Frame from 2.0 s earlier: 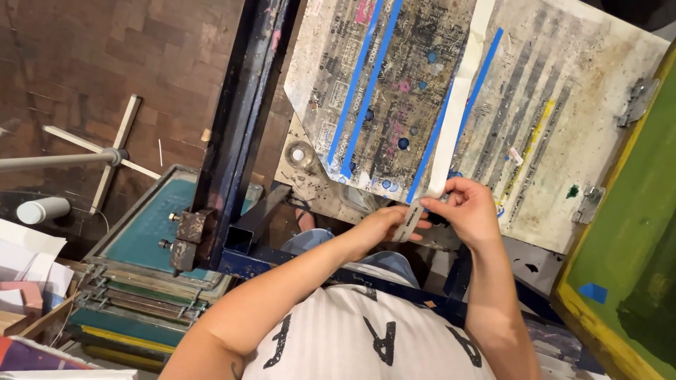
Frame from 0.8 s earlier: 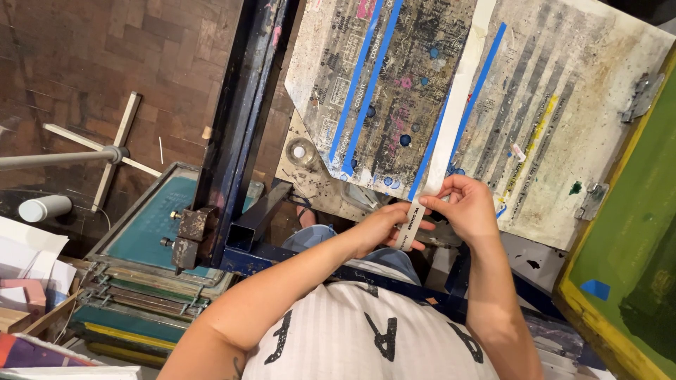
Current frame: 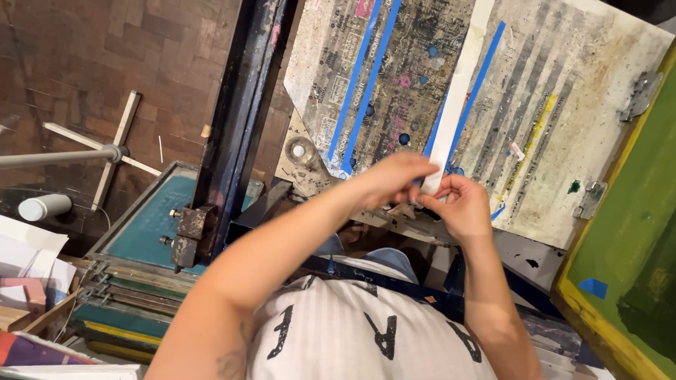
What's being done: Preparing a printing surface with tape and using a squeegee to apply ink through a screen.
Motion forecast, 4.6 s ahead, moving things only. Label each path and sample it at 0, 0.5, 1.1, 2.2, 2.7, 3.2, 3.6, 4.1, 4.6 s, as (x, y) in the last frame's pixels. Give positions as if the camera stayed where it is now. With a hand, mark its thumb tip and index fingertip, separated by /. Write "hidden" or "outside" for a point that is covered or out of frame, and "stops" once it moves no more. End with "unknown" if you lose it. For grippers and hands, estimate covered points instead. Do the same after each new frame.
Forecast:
white fabric ribbon: (454, 106) (467, 94) (465, 86) (477, 81) (469, 80) hidden hidden hidden hidden
green mesh printing screen: (634, 243) (634, 243) (634, 243) (634, 243) (585, 170) (533, 92) (440, 124) (443, 130) (443, 130)
ink-stained squeegee: (549, 344) (549, 344) (549, 344) (549, 344) (549, 344) (549, 344) (549, 344) (541, 357) (535, 305)
left hand: (437, 165)/(439, 170) (491, 64)/outside (494, 51)/outside (415, 229)/(455, 166) (379, 263)/(404, 239) (194, 260)/(205, 238) (188, 266)/(208, 248) (336, 253)/(367, 253) (394, 232)/(426, 212)
right hand: (420, 201)/(433, 193) (420, 201)/(454, 179) (420, 200)/(452, 179) (471, 274)/(486, 242) unknown

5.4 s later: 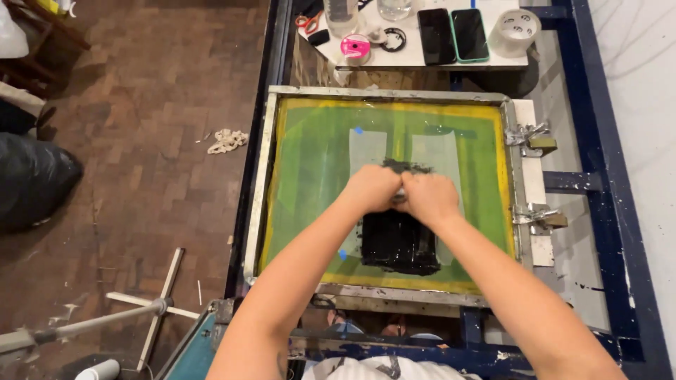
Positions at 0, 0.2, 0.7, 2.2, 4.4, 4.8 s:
green mesh printing screen: (389, 194) (389, 194) (389, 194) (380, 185) (455, 132) (452, 215)
ink-stained squeegee: (401, 194) (400, 228) (388, 207) (384, 274) hidden hidden
left hand: (393, 205)/(389, 190) (389, 235)/(387, 224) (390, 262)/(382, 238) (296, 312)/(302, 284) (412, 372)/(438, 362) unknown
right hand: (395, 207)/(408, 188) (396, 241)/(409, 222) (394, 231)/(412, 206) (420, 261)/(415, 269) unknown

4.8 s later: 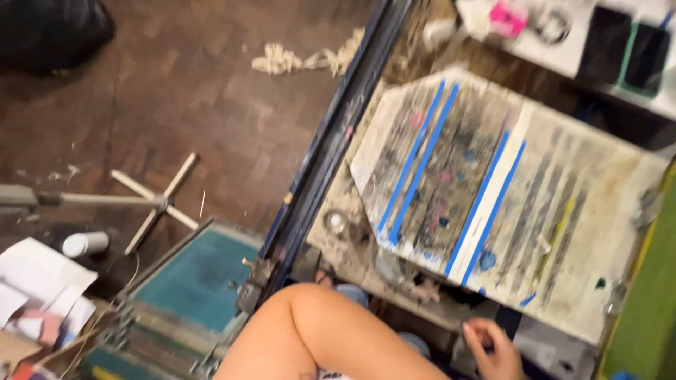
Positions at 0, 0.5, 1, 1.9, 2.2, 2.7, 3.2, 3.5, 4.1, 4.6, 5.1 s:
right hand: (468, 331)/(470, 329) (457, 289)/(447, 286) (455, 293)/(450, 290) (465, 316)/(460, 327) (473, 246)/(472, 237) (456, 269)/(469, 263) (450, 270)/(467, 262) (446, 269)/(465, 262) (453, 268)/(477, 253) (467, 261)/(497, 247) (487, 229)/(510, 211)

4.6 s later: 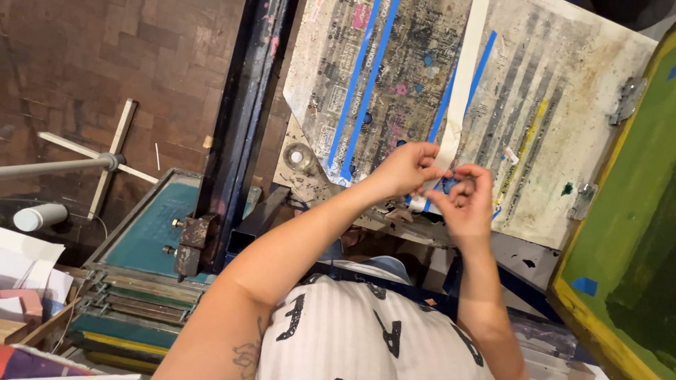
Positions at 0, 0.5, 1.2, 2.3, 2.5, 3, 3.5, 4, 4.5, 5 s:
white fabric ribbon: (458, 100) (459, 103) (467, 103) (484, 78) (483, 81) (486, 68) (470, 61) (470, 61) (455, 75) (466, 78)
red-handled scissors: hidden hidden hidden hidden hidden outside outside (435, 120) (489, 225) (496, 204)
left hand: (441, 173)/(446, 162) (443, 173)/(447, 166) (443, 173)/(446, 168) (441, 141)/(442, 117) outside outside outside (415, 151)/(410, 152) (449, 167)/(440, 119) (449, 139)/(463, 106)
right hand: (431, 188)/(463, 168) (450, 151)/(476, 125) (454, 128)/(466, 118) (458, 116)/(470, 106) (459, 157)/(470, 147) (464, 152)/(475, 142) (463, 147)/(470, 142) (458, 174)/(439, 133) (474, 231)/(473, 210) (489, 216)/(515, 196)

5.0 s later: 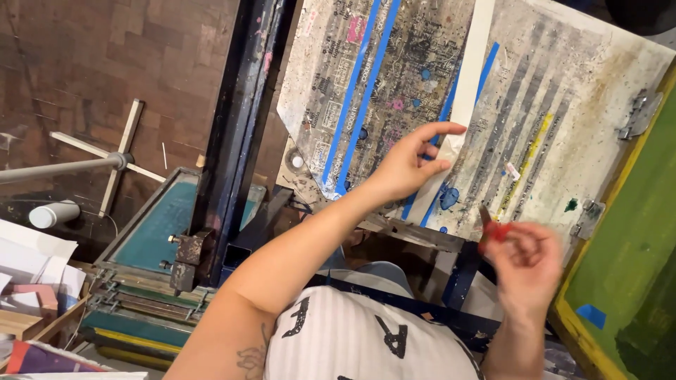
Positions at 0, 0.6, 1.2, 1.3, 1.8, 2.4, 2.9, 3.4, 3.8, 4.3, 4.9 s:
white fabric ribbon: (464, 108) (422, 96) (418, 89) (413, 88) (406, 81) (418, 77) (415, 80) (409, 76) (401, 76) stops
red-handled scissors: (494, 230) (499, 149) (454, 189) (445, 184) (428, 167) (426, 167) (404, 174) (400, 179) (400, 181) (398, 181) (387, 188)
left hand: (448, 163)/(463, 130) (408, 129)/(414, 113) (387, 174)/(389, 157) (381, 171)/(382, 154) (369, 179)/(368, 151) (378, 188)/(379, 164) (378, 191)/(379, 176) (370, 191)/(374, 175) (366, 196)/(352, 140) (358, 195)/(338, 119) (364, 204)/(332, 109)
right hand: (487, 242)/(515, 223) (491, 177)/(486, 145) (483, 208)/(456, 203) (472, 200)/(445, 198) (458, 179)/(425, 183) (462, 174)/(419, 183) (434, 178)/(410, 185) (425, 185)/(404, 191) (430, 189)/(407, 192) (425, 187)/(399, 194) (414, 195)/(389, 203)

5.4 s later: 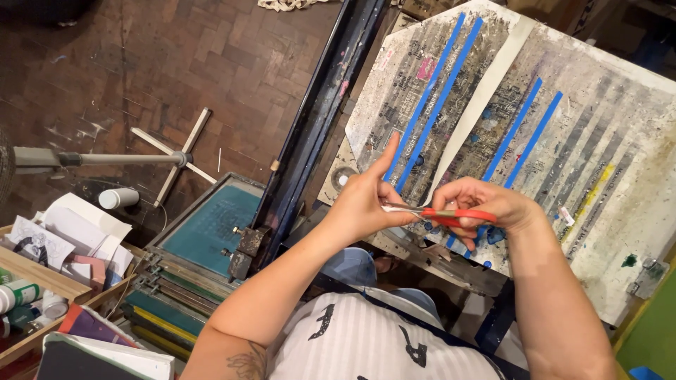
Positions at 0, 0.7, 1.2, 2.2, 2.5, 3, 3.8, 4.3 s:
white fabric ribbon: (472, 116) (472, 115) (471, 115) (474, 115) (478, 113) (474, 117) (474, 133) (465, 129)
red-handled scissors: (436, 214) (438, 216) (433, 215) (427, 216) (453, 211) (563, 161) (560, 171) (560, 171)
left hand: (414, 224)/(397, 137) (409, 221)/(375, 129) (405, 217)/(376, 127) (405, 223)/(377, 132) (402, 214)/(359, 130) (408, 203)/(399, 156) (425, 215)/(411, 164) (413, 186)/(416, 184)
right hand: (462, 226)/(436, 229) (466, 233)/(438, 228) (458, 230)/(432, 227) (450, 231)/(425, 228) (474, 227)/(444, 214) (557, 180)/(571, 183) (429, 187)/(451, 169) (432, 196)/(464, 181)

